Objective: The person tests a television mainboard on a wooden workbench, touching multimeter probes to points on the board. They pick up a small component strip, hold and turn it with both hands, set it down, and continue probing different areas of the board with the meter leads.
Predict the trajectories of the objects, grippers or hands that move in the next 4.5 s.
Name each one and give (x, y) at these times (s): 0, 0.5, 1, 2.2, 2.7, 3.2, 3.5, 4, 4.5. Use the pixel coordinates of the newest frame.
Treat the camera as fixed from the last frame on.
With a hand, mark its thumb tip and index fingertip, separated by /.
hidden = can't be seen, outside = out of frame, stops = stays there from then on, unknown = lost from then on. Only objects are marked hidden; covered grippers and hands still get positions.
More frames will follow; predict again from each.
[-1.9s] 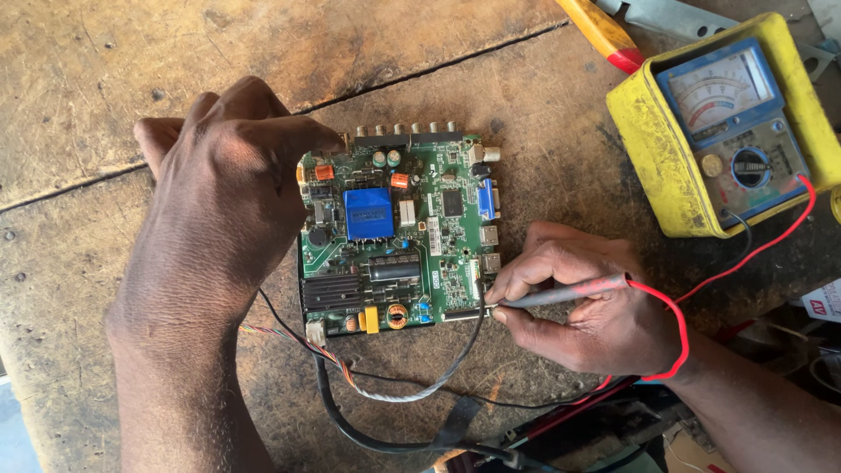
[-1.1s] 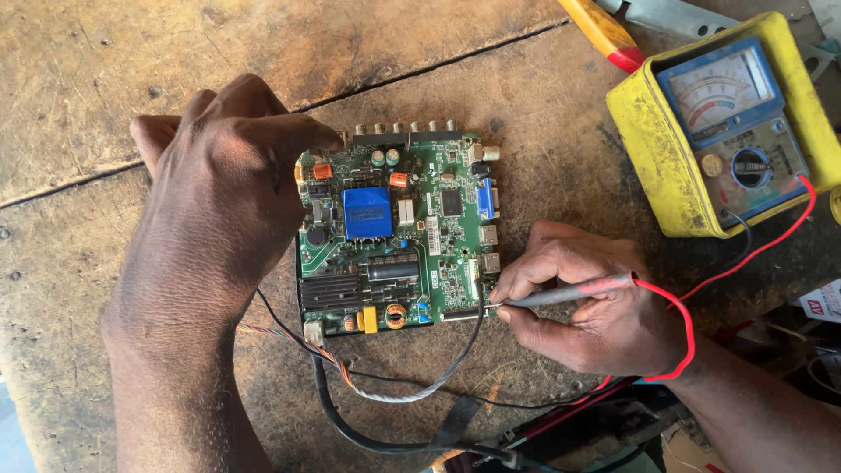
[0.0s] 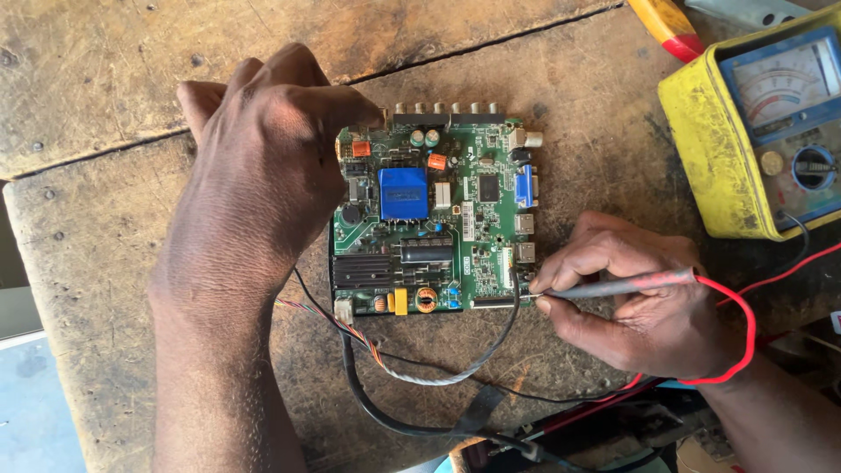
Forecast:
red multimeter probe: (618, 285) (621, 288) (615, 291) (690, 220) (660, 247) (633, 235) (602, 229) (591, 229) (570, 231)
thin black multimeter lead: (414, 363) (420, 365) (413, 366) (467, 352) (472, 350) (467, 361) (462, 366) (452, 366) (426, 364)
left hand: (341, 139)/(380, 128) (335, 143)/(385, 125) (325, 113)/(376, 133) (351, 117)/(403, 103) (368, 107)/(406, 108) (361, 112)/(404, 110) (354, 127)/(399, 116) (345, 118)/(395, 122) (333, 135)/(389, 133)
right hand: (539, 307)/(563, 289) (542, 309)/(570, 291) (539, 310)/(563, 292) (600, 209)/(611, 197) (567, 233)/(581, 218) (542, 236)/(565, 215) (524, 246)/(545, 220) (518, 254)/(536, 232) (508, 262)/(512, 237)

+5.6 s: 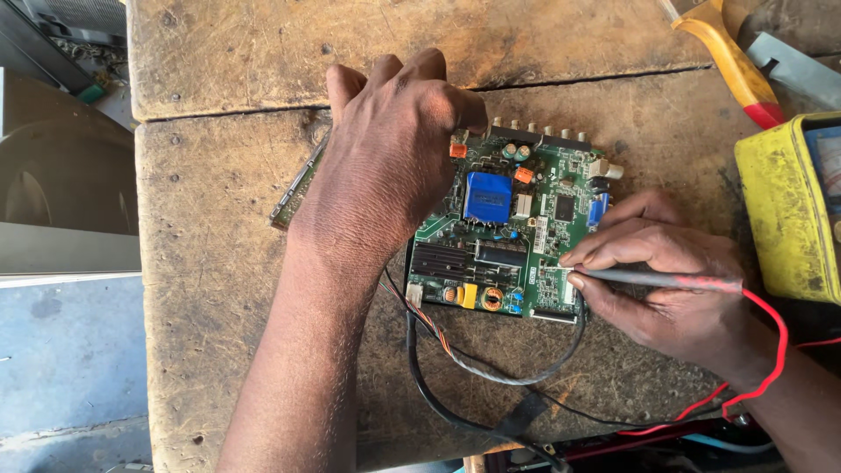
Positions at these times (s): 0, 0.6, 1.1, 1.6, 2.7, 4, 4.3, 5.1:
red multimeter probe: (654, 279) (666, 262) (664, 261) (660, 261) (633, 263) (687, 256) (732, 277) (674, 329)
thin black multimeter lead: (493, 374) (494, 370) (492, 370) (491, 369) (463, 360) (490, 367) stops
left hand: (434, 122)/(477, 128) (457, 107)/(478, 131) (435, 125)/(476, 128) (446, 112)/(473, 128) (410, 121)/(469, 133) (438, 124)/(473, 128) (453, 98)/(473, 128) (438, 125)/(477, 126)
right hand: (568, 279)/(595, 265) (583, 267)/(609, 245) (580, 268)/(605, 250) (576, 270)/(599, 252) (565, 276)/(581, 257) (597, 261)/(625, 241) (628, 259)/(627, 230) (591, 310)/(581, 280)

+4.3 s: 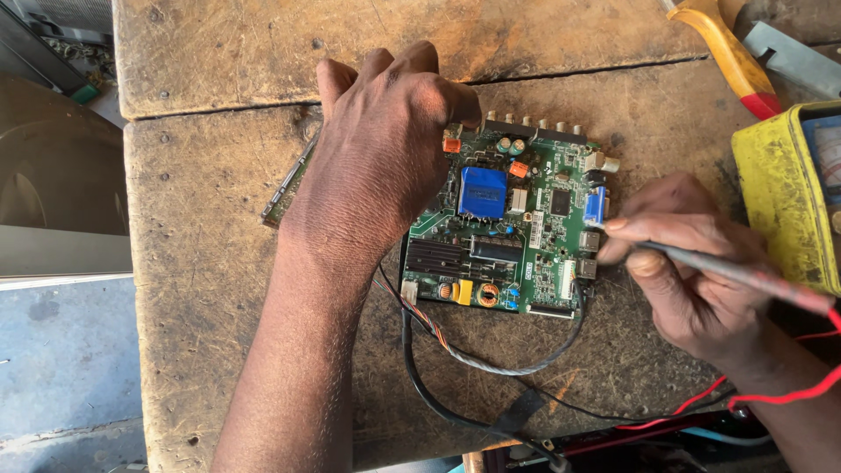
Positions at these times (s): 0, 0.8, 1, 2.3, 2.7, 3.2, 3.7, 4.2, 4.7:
red multimeter probe: (729, 272) (669, 325) (671, 326) (751, 211) (749, 204) (754, 186) outside (785, 174) (751, 162)
thin black multimeter lead: (486, 365) (488, 368) (488, 368) (487, 364) (487, 363) (457, 321) (441, 322) (423, 324) (421, 313)
left hand: (447, 94)/(468, 125) (432, 122)/(472, 122) (434, 117)/(470, 122) (427, 120)/(466, 117) (426, 118)/(474, 112) (424, 67)/(458, 45) outside outside (393, 125)/(354, 77)
right hand: (625, 256)/(623, 226) (588, 307)/(578, 277) (589, 307)/(577, 276) (657, 195)/(682, 176) (661, 183)/(681, 160) (654, 133)/(671, 120) (666, 88)/(692, 58) (632, 77)/(662, 58) (613, 83)/(641, 64)

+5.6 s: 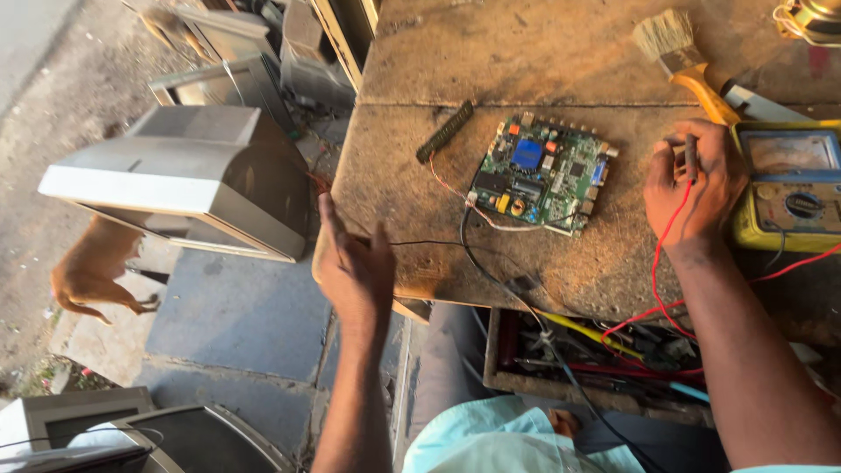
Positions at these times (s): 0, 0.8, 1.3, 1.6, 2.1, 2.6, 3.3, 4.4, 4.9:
red multimeter probe: (691, 158) (651, 152) (629, 153) stops
thin black multimeter lead: (427, 242) (457, 251) stops
narrow button circuit strip: (445, 131) (465, 114) (577, 87) (607, 119) (622, 129) (637, 145) (633, 138) (637, 146) (638, 145)
left hand: (379, 220)/(312, 185) (456, 122)/(457, 107) (566, 101)/(578, 80) (585, 139)/(600, 112) (590, 153)/(601, 117) (579, 156)/(602, 145) (573, 141)/(602, 135) (574, 134)/(600, 132) (575, 132)/(597, 140)
right hand: (667, 148)/(679, 137) (679, 151)/(674, 115) (700, 156)/(703, 119) (692, 160)/(698, 122) (669, 139)/(669, 107) (694, 146)/(694, 129) (689, 134)/(683, 125) (722, 128)/(692, 144) (723, 130)/(694, 140)

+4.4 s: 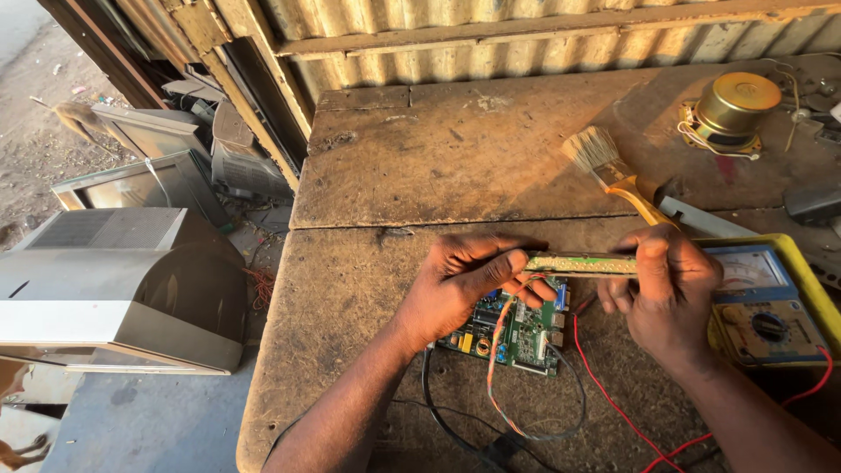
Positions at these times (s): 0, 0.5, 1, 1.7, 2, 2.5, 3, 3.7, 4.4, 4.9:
narrow button circuit strip: (581, 265) (581, 265) (579, 265) (582, 254) (577, 252) (567, 260) (564, 266) (563, 266) (535, 284) (557, 293)
left hand: (519, 256)/(543, 249) (519, 255)/(541, 256) (519, 253)/(538, 245) (522, 279)/(543, 237) (526, 276)/(544, 240) (513, 273)/(529, 250) (509, 274)/(524, 253) (513, 280)/(527, 257) (530, 296)/(541, 277) (557, 318)/(567, 256)
right hand: (653, 242)/(627, 253) (654, 243)/(629, 250) (628, 247)/(616, 243) (604, 268)/(597, 227) (597, 267)/(595, 235) (586, 272)/(588, 245) (576, 278)/(581, 249) (579, 280)/(584, 250) (546, 313)/(577, 270) (567, 293)/(566, 270)

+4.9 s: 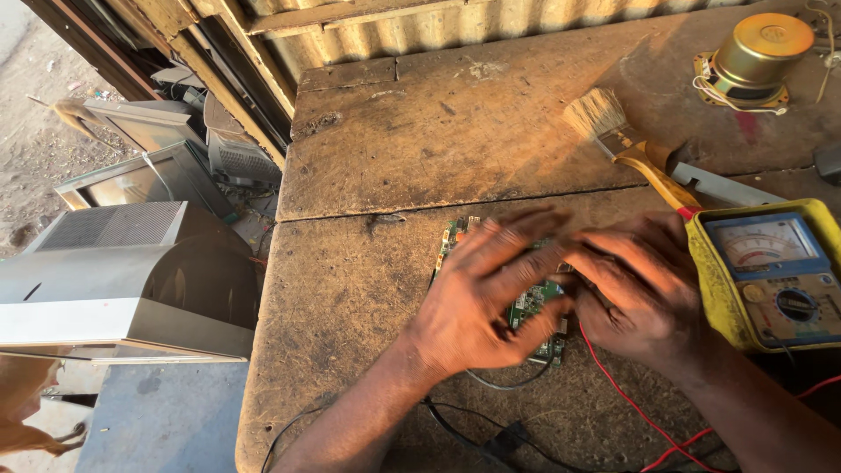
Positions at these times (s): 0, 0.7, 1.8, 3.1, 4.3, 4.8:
narrow button circuit strip: (562, 273) hidden (569, 289) (537, 288) (544, 265) (547, 256)
left hand: (562, 303)/(571, 236) (580, 321)/(586, 268) (570, 363)/(564, 254) (534, 337)/(553, 238) (519, 269)/(532, 250) (510, 261)/(523, 240)
right hand: (573, 272)/(571, 249) (563, 292)/(562, 274) (550, 315)/(540, 292) (559, 306)/(543, 287) (548, 279)/(558, 243) (546, 272)/(567, 232)

